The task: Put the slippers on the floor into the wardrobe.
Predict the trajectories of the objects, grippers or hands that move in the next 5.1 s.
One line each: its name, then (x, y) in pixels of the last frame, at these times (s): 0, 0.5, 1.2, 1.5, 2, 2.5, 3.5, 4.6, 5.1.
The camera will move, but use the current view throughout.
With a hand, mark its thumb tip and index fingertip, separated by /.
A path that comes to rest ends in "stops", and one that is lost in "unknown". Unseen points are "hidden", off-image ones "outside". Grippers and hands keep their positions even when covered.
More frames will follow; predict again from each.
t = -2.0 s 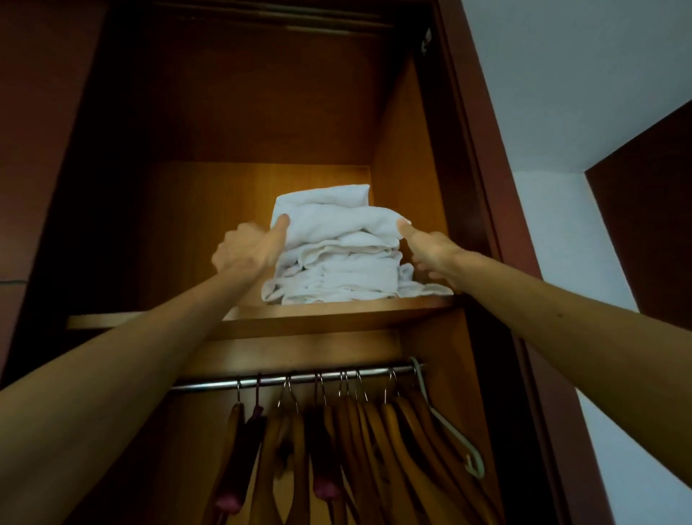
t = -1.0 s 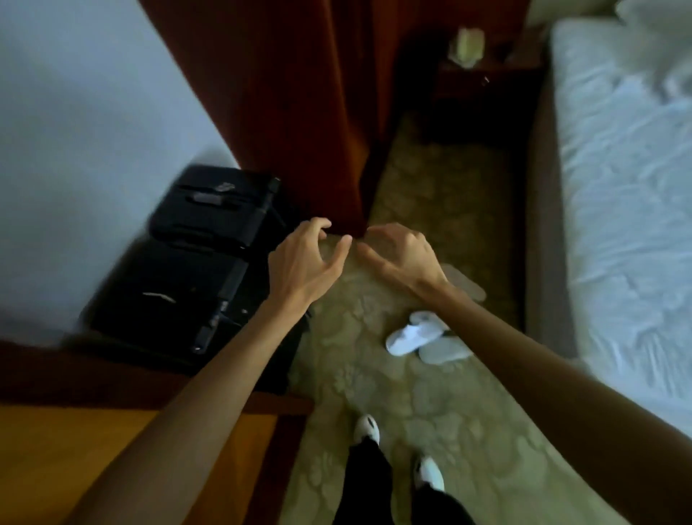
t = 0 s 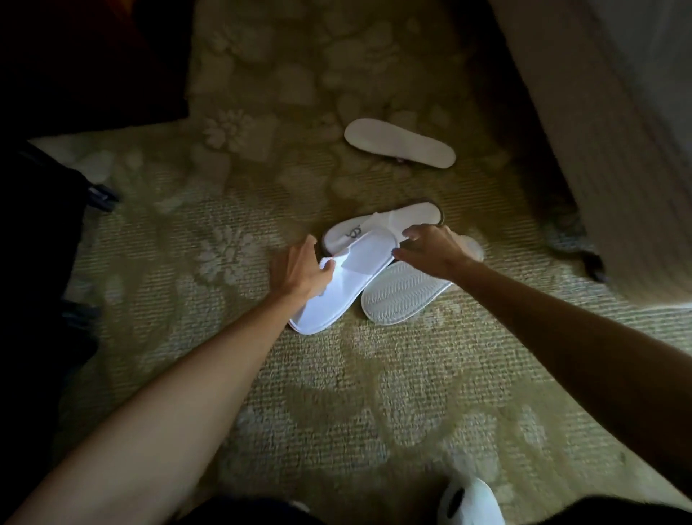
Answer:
white slipper with flower logo: (344, 280) (342, 281) (305, 298) (302, 301) (322, 286) (315, 302) (325, 307) stops
white slipper with flower logo: (411, 289) (411, 289) (411, 289) (411, 289) (357, 344) (275, 358) (284, 367) stops
white slipper with gray trim: (384, 223) (371, 229) (386, 252) (391, 263) (391, 263) (391, 263) (397, 261) (377, 269) (273, 341)
white slipper with gray trim: (400, 143) (400, 143) (400, 143) (400, 143) (400, 143) (400, 143) (400, 143) (405, 220) (311, 293)
left hand: (335, 260)/(317, 249) (334, 313)/(300, 283) (269, 276)/(262, 270) (263, 266)/(254, 280) (274, 281)/(270, 279) (267, 261)/(264, 256) (386, 229)/(347, 217) (343, 237)/(325, 220) (226, 324)/(206, 320)
right hand: (389, 253)/(403, 238) (392, 225)/(397, 206) (391, 271)/(420, 256) (380, 374)/(376, 309) (360, 341)/(355, 329) (278, 339)/(279, 331) (414, 194)/(431, 173) (408, 246)/(416, 237) (320, 302)/(328, 290)

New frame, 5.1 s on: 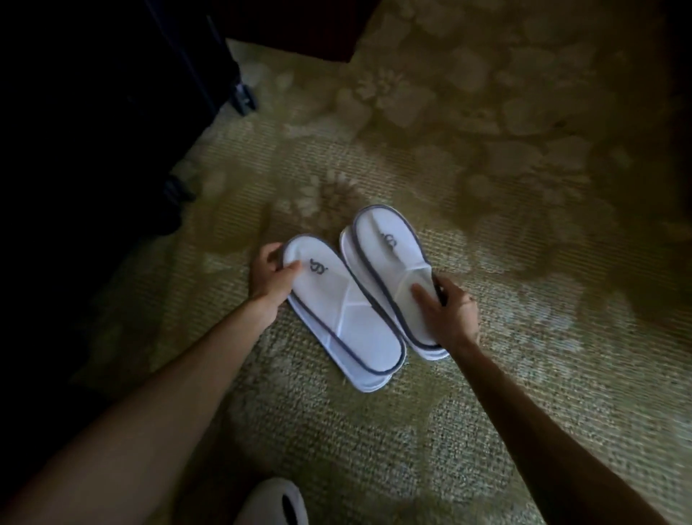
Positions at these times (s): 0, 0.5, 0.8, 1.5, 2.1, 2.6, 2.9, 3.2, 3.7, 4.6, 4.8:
white slipper with flower logo: (365, 284) (413, 338) (443, 350) hidden hidden hidden hidden outside outside outside outside
white slipper with flower logo: (341, 355) (371, 376) (369, 345) hidden hidden hidden hidden outside outside outside outside
white slipper with gray trim: (343, 305) (346, 292) (346, 226) hidden hidden hidden hidden outside outside outside outside
white slipper with gray trim: (401, 276) (399, 280) (432, 226) hidden hidden hidden hidden outside outside outside outside
left hand: (303, 264)/(285, 251) (361, 298)/(346, 302) (366, 252)/(351, 259) unknown
right hand: (412, 288)/(423, 281) (392, 296)/(419, 300) (420, 257)/(437, 278) unknown

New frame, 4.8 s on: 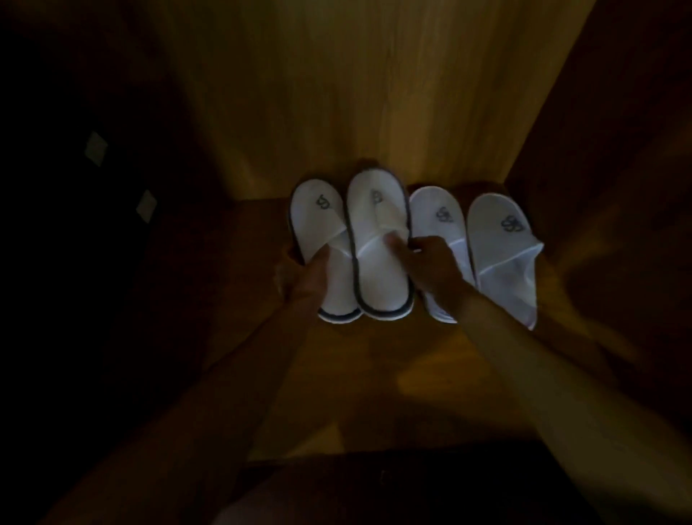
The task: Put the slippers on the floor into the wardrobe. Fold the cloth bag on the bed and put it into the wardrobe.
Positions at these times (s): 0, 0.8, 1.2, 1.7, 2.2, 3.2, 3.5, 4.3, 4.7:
white slipper with gray trim: (324, 247) (254, 234) (254, 234) (254, 234) (254, 234) (254, 234) hidden hidden hidden
white slipper with gray trim: (381, 244) (358, 253) (358, 253) (358, 253) (358, 253) (358, 253) (358, 253) hidden hidden
left hand: (333, 239)/(299, 244) (282, 247)/(270, 244) unknown
right hand: (388, 237)/(402, 270) (368, 252)/(380, 248) unknown

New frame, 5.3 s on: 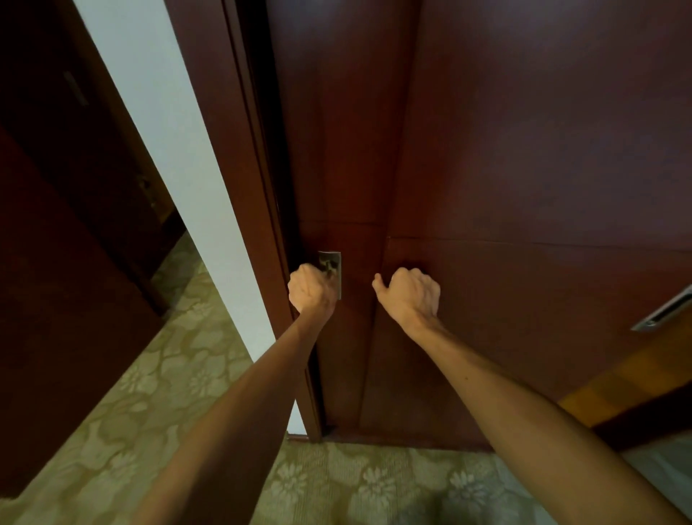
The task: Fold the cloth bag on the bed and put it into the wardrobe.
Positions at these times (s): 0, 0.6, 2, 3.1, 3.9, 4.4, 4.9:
dark red sliding wardrobe door: (519, 233) (574, 240) outside outside outside outside hidden
dark red sliding wardrobe door: (341, 211) (398, 207) (546, 222) (549, 237) hidden hidden hidden
left hand: (333, 273)/(318, 283) (385, 272)/(360, 276) (569, 282)/(533, 288) (559, 363)/(538, 371) outside outside unknown
right hand: (378, 272)/(393, 298) (428, 275)/(445, 305) (606, 286)/(633, 316) (574, 358)/(575, 376) outside outside unknown

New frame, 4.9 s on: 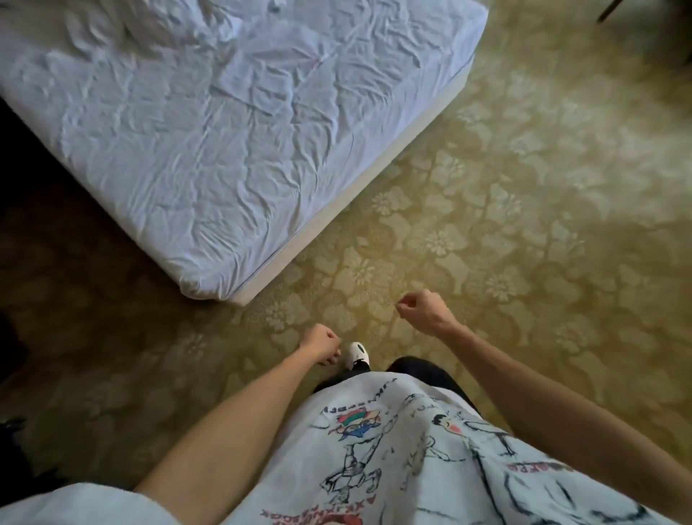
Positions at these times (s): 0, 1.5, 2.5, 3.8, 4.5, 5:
white cloth bag with pink zipper: (272, 65) (272, 65) (272, 65) (297, 76) (299, 70) (296, 57)
left hand: (333, 342)/(339, 350) (360, 44)/(365, 48) (294, 81)/(285, 85) (235, 83)/(232, 98) (236, 75)/(236, 85) (228, 59)/(230, 64)
right hand: (401, 306)/(399, 311) (405, 18)/(404, 27) (320, 37)/(327, 39) (291, 20)/(294, 24) (286, 99)/(277, 90) (283, 84)/(280, 87)

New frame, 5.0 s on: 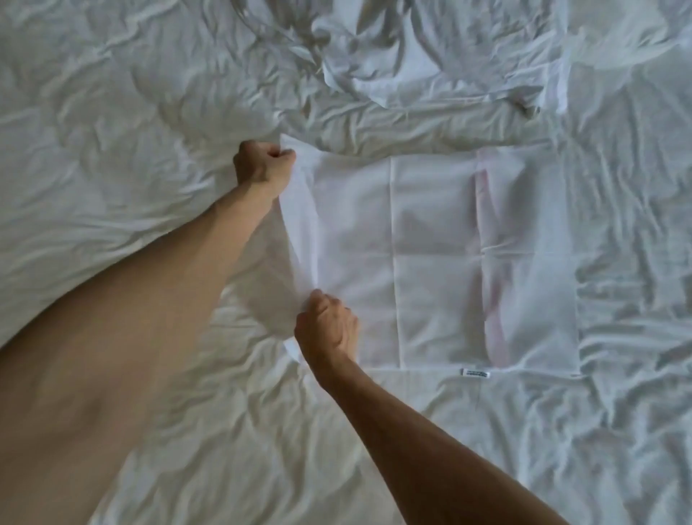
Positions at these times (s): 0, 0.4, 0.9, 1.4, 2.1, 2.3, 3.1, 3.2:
white cloth bag with pink zipper: (430, 260) (480, 257) (503, 259) (497, 255) (495, 318) (497, 319) (554, 336) (555, 336)
left hand: (289, 155)/(290, 160) (504, 121)/(509, 134) (498, 136)/(468, 142) (453, 163)/(444, 167) (412, 350)/(434, 333) (436, 282)/(418, 295) (597, 276)/(579, 279) (602, 282)/(579, 286)
right hand: (316, 318)/(309, 312) (526, 325)/(523, 341) (573, 232)/(580, 232) (550, 154)/(550, 163) (548, 403)/(532, 360) (429, 395)/(452, 349) (574, 370)/(568, 392) (584, 370)/(585, 399)

